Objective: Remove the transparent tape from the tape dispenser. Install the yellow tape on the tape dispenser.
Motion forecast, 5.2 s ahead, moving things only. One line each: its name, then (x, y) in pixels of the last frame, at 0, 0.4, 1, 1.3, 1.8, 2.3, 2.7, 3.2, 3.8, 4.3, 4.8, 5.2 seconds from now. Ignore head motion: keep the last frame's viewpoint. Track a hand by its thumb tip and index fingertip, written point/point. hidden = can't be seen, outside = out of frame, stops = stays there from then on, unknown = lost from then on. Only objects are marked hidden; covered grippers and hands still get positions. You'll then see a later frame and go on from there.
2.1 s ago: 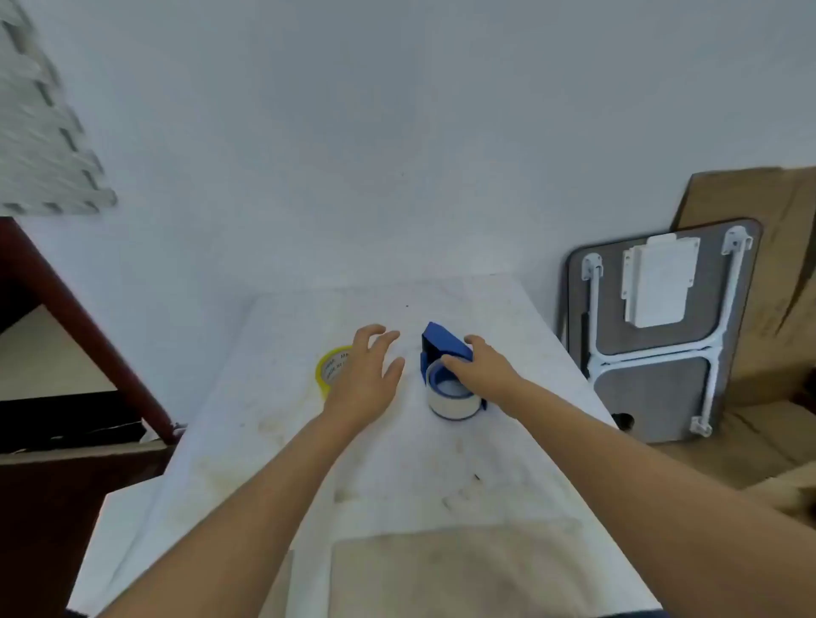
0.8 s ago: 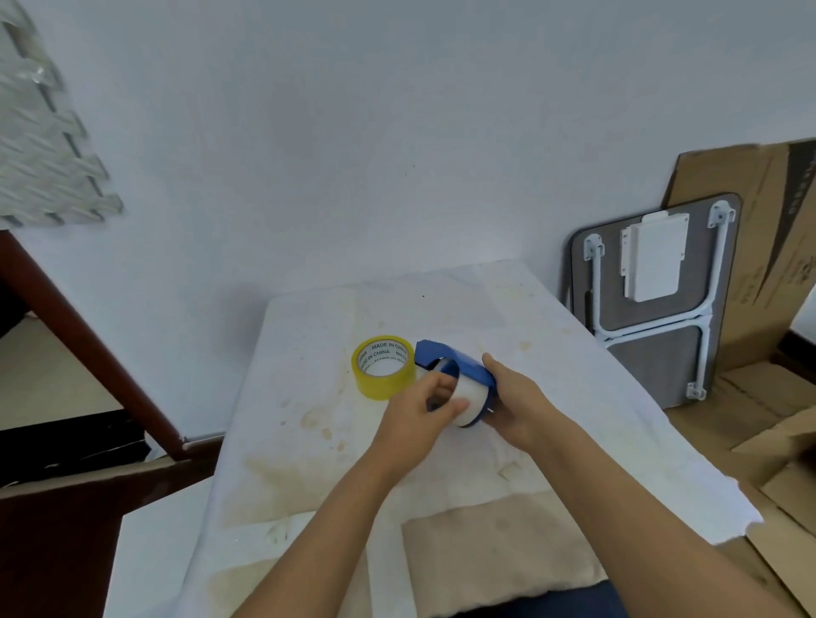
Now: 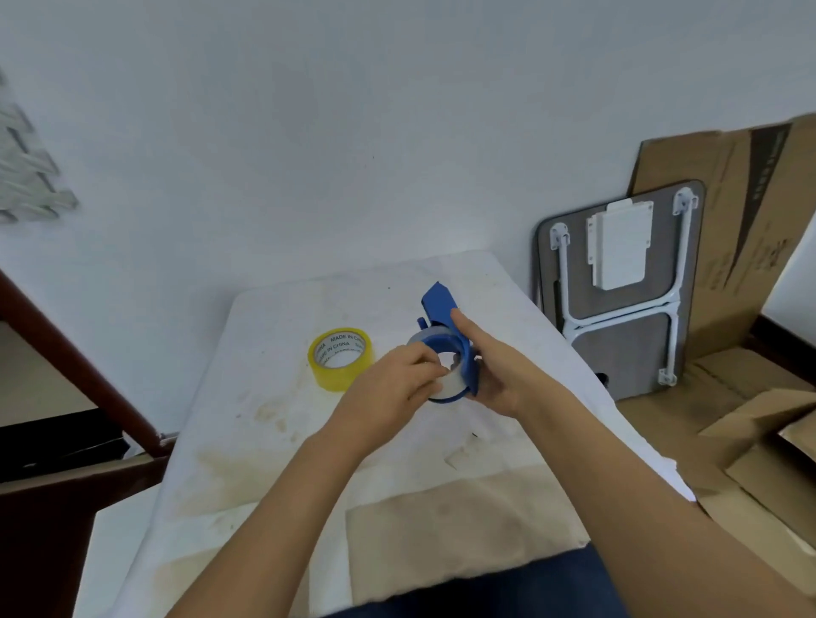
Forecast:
blue tape dispenser: (451, 339) (474, 330) (472, 315) (461, 321) (465, 319) (459, 305) (460, 292) (453, 297) (453, 304) (461, 295) (447, 294) (442, 299)
transparent tape roll: (441, 364) (431, 322) (417, 367) (416, 361) (415, 347) stops
yellow tape roll: (340, 358) (340, 358) (340, 358) (340, 358) (340, 358) (349, 333) (365, 316) (391, 320) (392, 328) (408, 307) (396, 304) (403, 323)
left hand: (437, 379)/(443, 374) (423, 354)/(433, 348) (403, 395)/(416, 387) (439, 363)/(427, 323) (390, 336)/(385, 315) (353, 357)/(351, 347) (364, 300)/(377, 293) (391, 312)/(381, 275) (392, 289)/(396, 293) (412, 296)/(415, 295) (402, 309)/(402, 306) (400, 306)/(409, 305)
right hand: (450, 321)/(435, 339) (483, 319)/(479, 327) (482, 302)/(478, 308) (468, 309)/(462, 317) (473, 301)/(467, 308) (466, 285)/(460, 296) (460, 273)/(462, 287) (451, 287)/(464, 291) (450, 294)/(463, 298) (454, 290)/(473, 289) (441, 288)/(463, 287) (433, 294)/(455, 295)

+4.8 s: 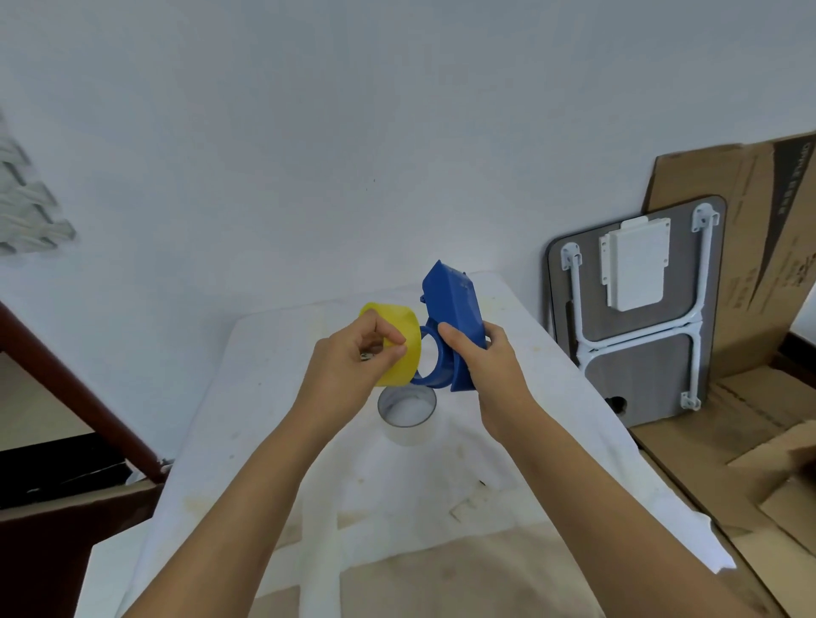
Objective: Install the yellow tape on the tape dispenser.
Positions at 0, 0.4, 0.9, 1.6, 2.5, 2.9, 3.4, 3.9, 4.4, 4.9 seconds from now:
blue tape dispenser: (450, 329) (445, 334) (446, 354) (452, 352) (453, 345) (463, 346) (469, 341) (473, 337) (451, 327) (446, 335)
yellow tape roll: (394, 344) (400, 364) (387, 363) (407, 343) (409, 343) (432, 356) (424, 355) (431, 351) (425, 359) (408, 359)
left hand: (400, 349)/(400, 346) (399, 346)/(408, 345) (383, 342)/(386, 345) (403, 328)/(407, 326) (405, 347)/(417, 332) (427, 356)/(439, 340) (439, 364)/(453, 351) (436, 355)/(445, 341) (426, 350)/(430, 338) (408, 351)/(414, 352)
right hand: (443, 324)/(467, 319) (435, 330)/(459, 328) (471, 317)/(469, 323) (413, 346)/(410, 351) (479, 333)/(454, 339) (461, 338)/(451, 339) (464, 338)/(457, 341) (471, 333)/(465, 335) (463, 329)/(454, 319) (477, 308)/(447, 307)

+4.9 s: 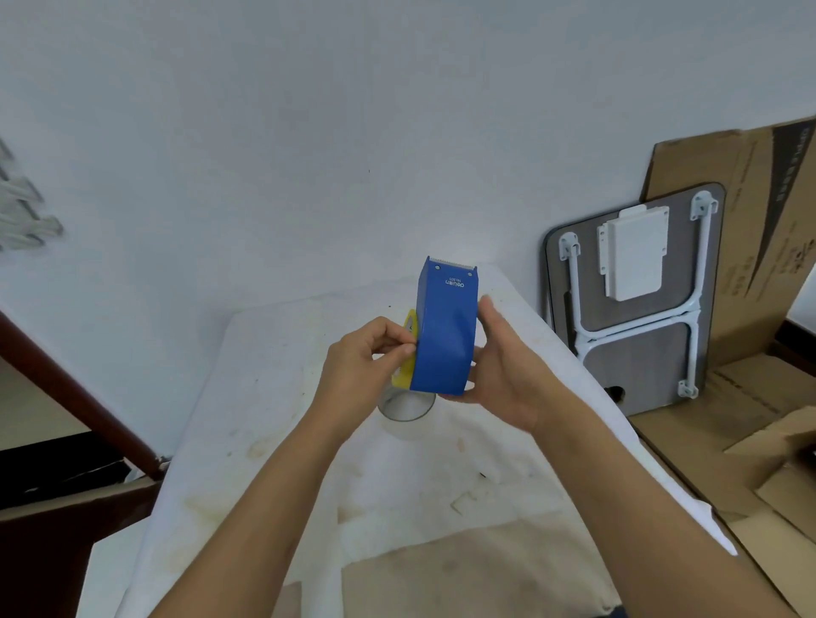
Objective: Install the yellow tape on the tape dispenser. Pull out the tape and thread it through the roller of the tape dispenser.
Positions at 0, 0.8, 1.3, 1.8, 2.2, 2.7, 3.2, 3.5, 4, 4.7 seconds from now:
blue tape dispenser: (445, 327) (412, 379) (408, 374) (420, 373) (423, 375) (422, 373) (431, 372) (436, 370) (432, 370) (420, 396)
yellow tape roll: (407, 353) (400, 343) (401, 340) (409, 339) (413, 339) (408, 342) (415, 339) (418, 336) (424, 333) (402, 350)
left hand: (406, 344)/(412, 345) (383, 340)/(385, 338) (387, 335)/(391, 332) (390, 331)/(393, 331) (386, 347)/(394, 346) (394, 338)/(398, 335) (396, 338)/(397, 344) (402, 338)/(402, 345) (407, 338)/(412, 345) (395, 319)/(395, 323)
right hand: (476, 300)/(445, 300) (413, 403)/(418, 309) (411, 415)/(416, 345) (427, 408)/(429, 339) (431, 409)/(430, 339) (445, 401)/(429, 345) (452, 392)/(428, 342) (455, 383)/(430, 344) (452, 395)/(435, 349) (420, 431)/(418, 377)

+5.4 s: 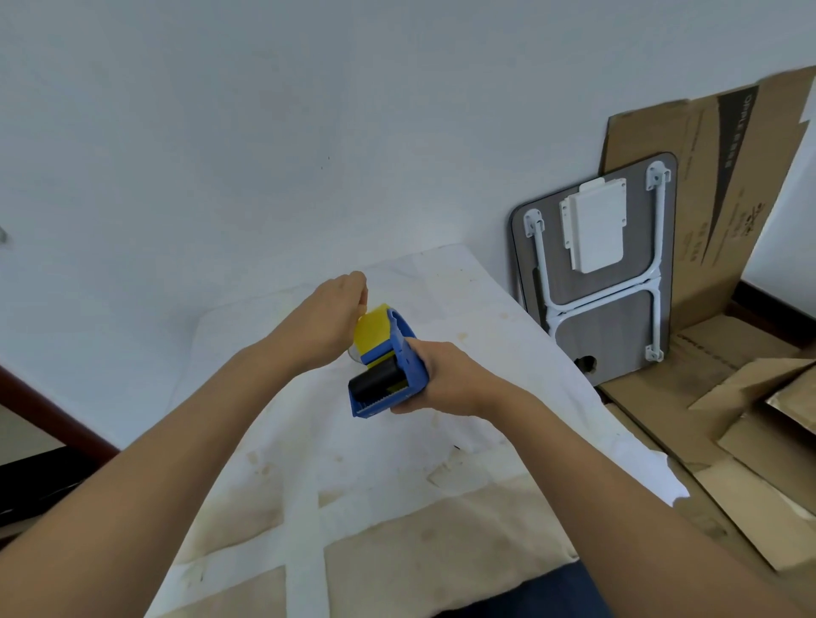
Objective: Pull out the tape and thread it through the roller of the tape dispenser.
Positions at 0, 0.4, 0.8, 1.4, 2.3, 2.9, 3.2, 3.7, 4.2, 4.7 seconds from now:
blue tape dispenser: (389, 371) (390, 373) (410, 369) (396, 364) (393, 353) (404, 347) (416, 339) (408, 344) (410, 338) (416, 335)
yellow tape roll: (374, 331) (369, 334) (390, 333) (383, 329) (380, 318) (395, 313) (407, 307) (402, 310) (406, 301) (411, 297)
left hand: (349, 301)/(356, 307) (345, 308)/(353, 312) (348, 301)/(349, 304) (366, 295)/(371, 296) (354, 281)/(361, 287) (376, 304)/(384, 312) (364, 298)/(372, 306) (368, 314)/(378, 316) (379, 321)/(391, 321) (379, 325)/(387, 332)
right hand: (391, 405)/(387, 367) (393, 405)/(385, 368) (412, 400)/(406, 366) (404, 403)/(395, 369) (396, 392)/(387, 352) (397, 393)/(384, 352) (405, 382)/(400, 343) (404, 384)/(397, 342) (402, 376)/(401, 337) (403, 374)/(402, 332)

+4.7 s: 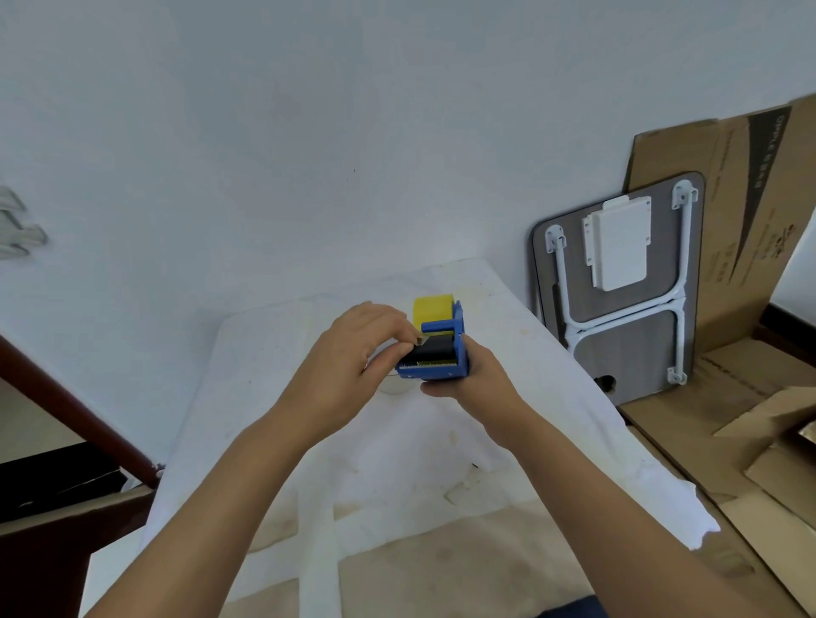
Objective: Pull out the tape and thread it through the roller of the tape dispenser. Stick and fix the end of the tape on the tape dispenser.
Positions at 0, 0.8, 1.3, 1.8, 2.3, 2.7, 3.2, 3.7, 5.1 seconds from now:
blue tape dispenser: (437, 349) (428, 359) (390, 361) (408, 348) (411, 351) (413, 348) (414, 351) (426, 372) (420, 390)
yellow tape roll: (433, 311) (417, 317) (376, 391) (395, 390) (395, 399) (396, 400) (405, 394) (414, 414) (430, 438)
left hand: (403, 339)/(411, 346) (412, 341)/(420, 346) (344, 312)/(355, 320) (358, 329)/(366, 332) (379, 334)/(389, 333) (385, 334)/(398, 335) (398, 363)/(382, 338) (428, 364)/(410, 356) (432, 371)/(427, 353)
right hand: (423, 388)/(424, 345) (417, 391)/(415, 347) (392, 375)/(409, 333) (413, 379)/(426, 329) (404, 373)/(413, 315) (388, 350)/(392, 341) (412, 332)/(408, 333) (425, 327)/(421, 338) (408, 332)/(406, 343)

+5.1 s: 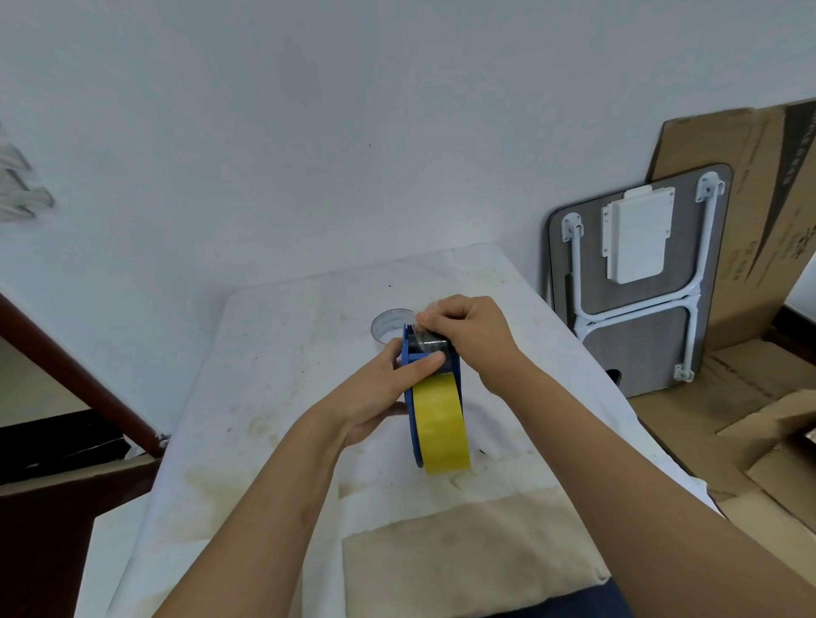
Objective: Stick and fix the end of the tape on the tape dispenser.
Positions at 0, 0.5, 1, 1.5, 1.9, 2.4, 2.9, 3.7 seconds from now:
blue tape dispenser: (431, 373) (442, 407) (437, 384) (429, 365) (417, 372) (414, 378) (425, 334) (428, 358)
yellow tape roll: (440, 422) (438, 469) (432, 446) (422, 412) (416, 420) (414, 424) (446, 361) (472, 364)
left hand: (445, 355)/(439, 337) (454, 391)/(452, 371) (450, 402)/(447, 345) (438, 386)/(428, 331) (425, 393)/(423, 341) (422, 395)/(418, 350) (411, 363)/(418, 328) (427, 384)/(406, 351)
right hand: (422, 315)/(419, 325) (448, 284)/(445, 297) (436, 308)/(430, 312) (434, 327)/(429, 330) (420, 350)/(414, 348) (432, 322)/(415, 363) (449, 312)/(455, 296) (441, 312)/(450, 326)

